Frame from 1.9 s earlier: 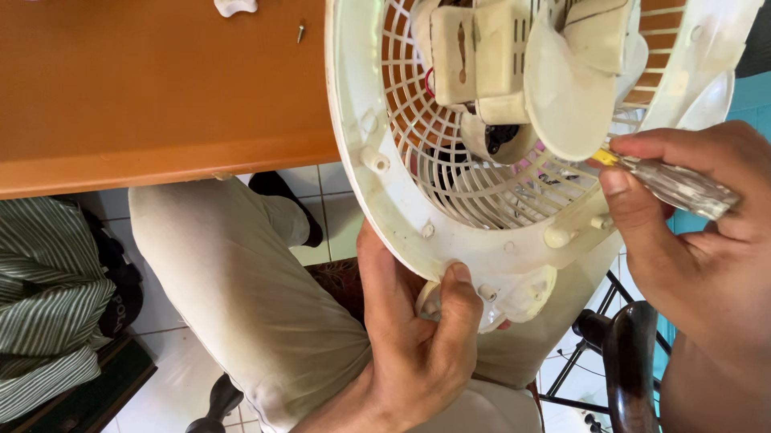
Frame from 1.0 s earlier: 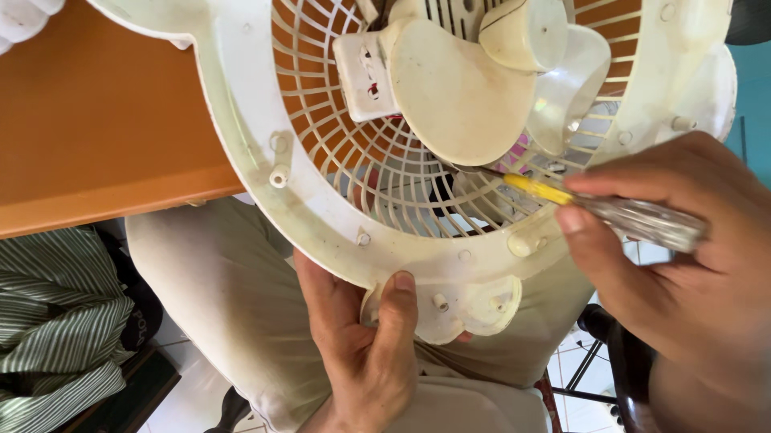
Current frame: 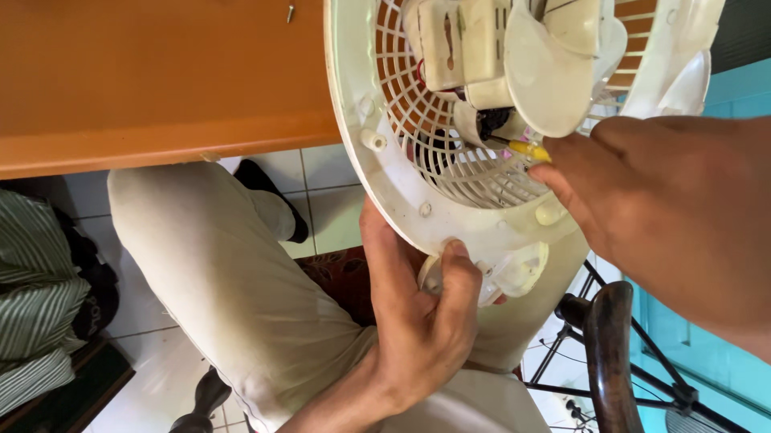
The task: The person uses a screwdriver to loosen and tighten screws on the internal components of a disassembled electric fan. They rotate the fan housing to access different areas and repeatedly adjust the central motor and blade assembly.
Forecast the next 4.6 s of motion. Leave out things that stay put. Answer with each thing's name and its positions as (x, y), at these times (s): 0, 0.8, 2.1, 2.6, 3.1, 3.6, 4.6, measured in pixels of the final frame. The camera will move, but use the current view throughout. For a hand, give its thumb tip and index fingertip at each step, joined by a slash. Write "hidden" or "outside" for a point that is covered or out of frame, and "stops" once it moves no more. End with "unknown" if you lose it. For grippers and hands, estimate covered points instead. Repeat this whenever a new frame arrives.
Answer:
cream plastic fan housing with motor and blades: (512, 90) (491, 102) (497, 97) (489, 96) (493, 95) (524, 78) (519, 24)
clear and yellow screwdriver: (538, 153) (550, 165) (572, 177) (566, 171) (564, 170) (698, 173) (761, 130)
left hand: (453, 253)/(404, 180) (454, 253)/(405, 180) (445, 248)/(377, 181) (446, 244)/(380, 175) (447, 241)/(378, 174) (440, 215)/(389, 129) (311, 90)/(313, 40)
right hand: (542, 185)/(580, 174) (545, 190)/(576, 171) (566, 195)/(571, 165) (560, 193)/(570, 169) (558, 188)/(570, 166) (685, 188)/(676, 184) (640, 146)/(713, 133)

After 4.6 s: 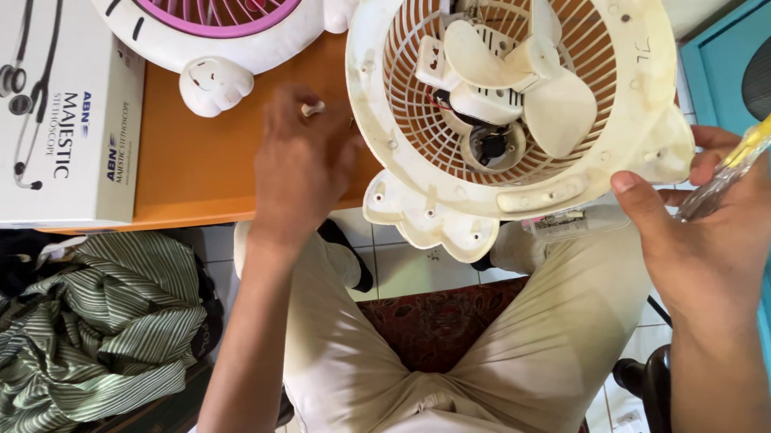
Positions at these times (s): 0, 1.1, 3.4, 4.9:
cream plastic fan housing with motor and blades: (506, 90) (488, 79) hidden (510, 63)
clear and yellow screwdriver: (735, 162) (484, 5) hidden (645, 166)
left hand: (348, 149)/(348, 116) (368, 140)/(353, 101) (333, 138)/(345, 104) (334, 164)/(327, 156)
right hand: (624, 181)/(694, 167) (485, 108)/(525, 30) unknown

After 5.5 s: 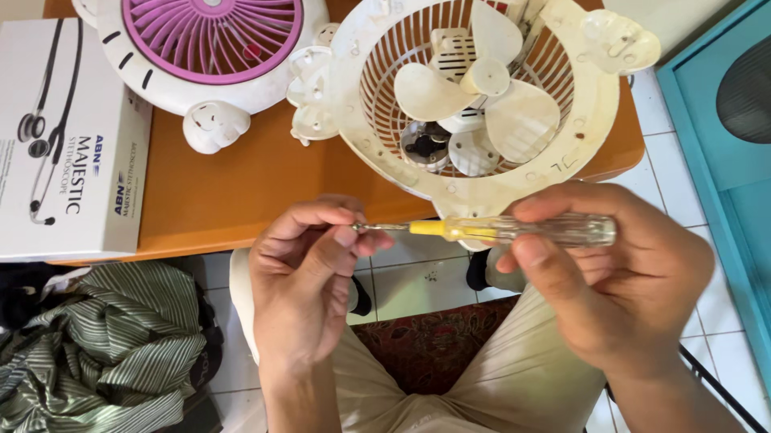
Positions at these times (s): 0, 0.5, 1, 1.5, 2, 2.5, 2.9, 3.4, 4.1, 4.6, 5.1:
cream plastic fan housing with motor and blades: (470, 96) (470, 96) (470, 96) (455, 91) (456, 100) (461, 108) (458, 111) (449, 113) (445, 131) (446, 118) (457, 114)
clear and yellow screwdriver: (494, 229) (506, 219) (595, 153) (511, 151) (491, 151) (487, 147) (479, 130) (484, 124) (499, 112) (455, 146) (465, 145)
small metal screw: (359, 226) (383, 221) (478, 149) (438, 146) hidden hidden hidden hidden hidden hidden hidden
left hand: (344, 233)/(345, 218) (374, 233)/(374, 214) (343, 184)/(304, 166) (424, 168)/(387, 118) (437, 169)/(402, 122) (437, 171)/(403, 128) (434, 176)/(401, 126) (423, 162)/(404, 121) (413, 166)/(407, 124) (430, 191)/(405, 134) (433, 200)/(412, 144)
right hand: (530, 234)/(531, 204) (540, 219)/(540, 202) (607, 157)/(610, 144) (509, 142)/(529, 135) (493, 151)/(512, 142) (481, 146)/(496, 135) (473, 126)/(486, 118) (476, 120)/(500, 107) (506, 117)/(538, 122) (463, 155)/(483, 120) (484, 146)/(510, 122)

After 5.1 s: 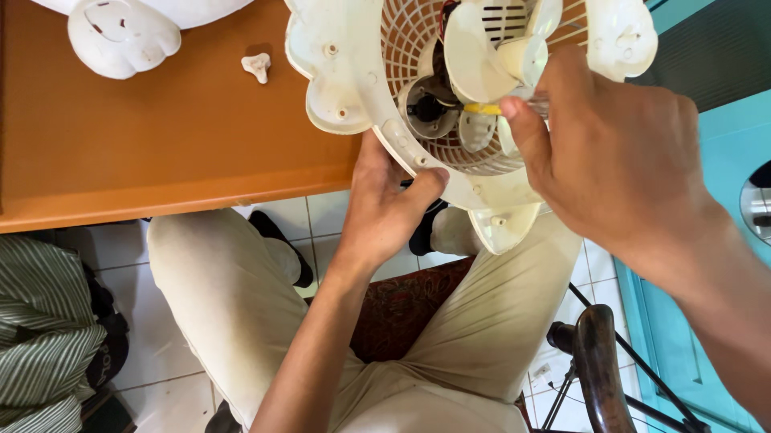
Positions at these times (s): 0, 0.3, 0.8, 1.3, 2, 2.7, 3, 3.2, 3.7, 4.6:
clear and yellow screwdriver: (496, 109) (506, 105) (493, 101) (493, 103) (489, 104) (488, 110) (490, 107) (480, 105) (484, 104) (488, 110)
right hand: (519, 112)/(557, 86) (521, 123)/(542, 93) (513, 119)/(562, 89) (511, 121)/(555, 91) (505, 127)/(535, 85) (508, 139)/(538, 89) (511, 135)/(544, 105) (495, 126)/(534, 100) (504, 121)/(549, 107) (505, 120)/(550, 98)

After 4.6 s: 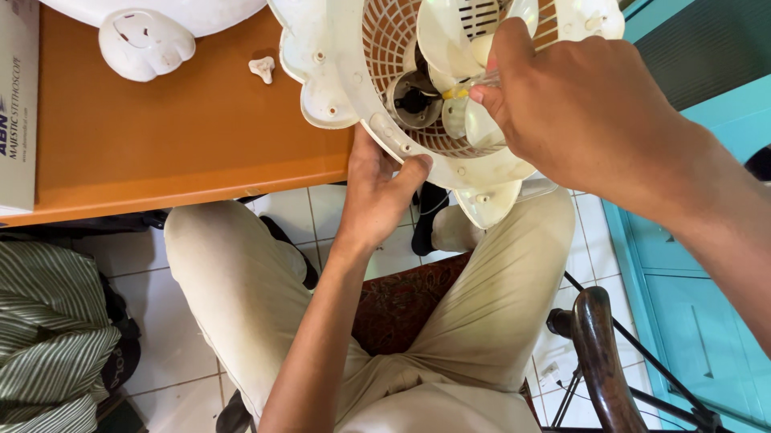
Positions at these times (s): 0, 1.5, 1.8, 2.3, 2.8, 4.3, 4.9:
cream plastic fan housing with motor and blades: (460, 60) (448, 59) (452, 61) (457, 57) (453, 64) (473, 64) (456, 79)
clear and yellow screwdriver: (467, 89) (475, 99) (455, 97) (457, 110) (619, 79) (579, 153) (582, 147)
left hand: (423, 159)/(395, 94) (426, 158)/(393, 101) (432, 160)/(399, 104) (433, 164)/(403, 110) (438, 155)/(385, 98) (450, 170)/(416, 141) (455, 202)/(423, 170)
right hand: (483, 97)/(522, 76) (488, 95)/(530, 101) (464, 111)/(482, 97) (460, 122)/(470, 105) (642, 95)/(636, 104) (543, 170)/(550, 159) (540, 171)/(553, 146)

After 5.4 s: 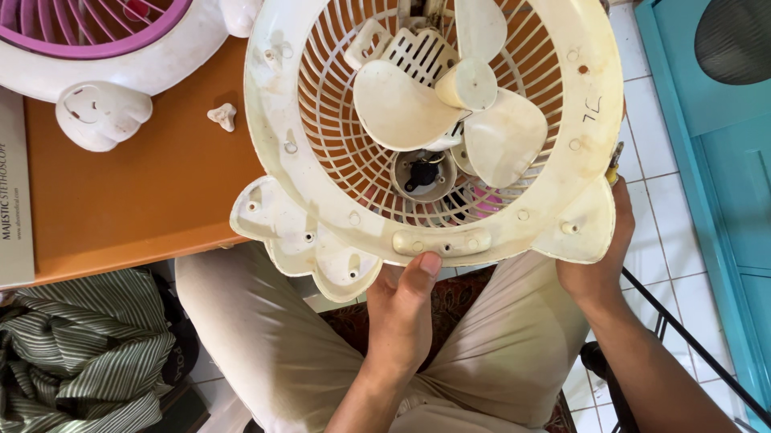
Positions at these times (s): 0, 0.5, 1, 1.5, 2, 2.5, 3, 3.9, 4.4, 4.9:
cream plastic fan housing with motor and blades: (434, 108) (435, 109) (420, 90) (383, 103) (383, 113) (386, 116) (396, 110) (395, 102) (377, 107) (372, 117)
clear and yellow screwdriver: (614, 166) (617, 165) (637, 174) (631, 190) (595, 219) (605, 216) (645, 224) (434, 41) (428, 23) (421, 53)
left hand: (431, 262)/(408, 208) (432, 262)/(406, 209) (372, 223)/(363, 175) (421, 245)/(392, 204) (430, 259)/(419, 230) (434, 266)/(428, 238) (432, 262)/(424, 230) (347, 242)/(267, 181) (387, 263)/(313, 191) (408, 272)/(339, 209)
right hand: (551, 200)/(576, 164) (558, 198)/(577, 166) (661, 186)/(634, 197) (621, 188)/(623, 188) (555, 209)/(562, 203) (565, 209)/(574, 199) (642, 202)/(649, 184) (388, 128)/outside (383, 141)/outside (377, 125)/(412, 28)

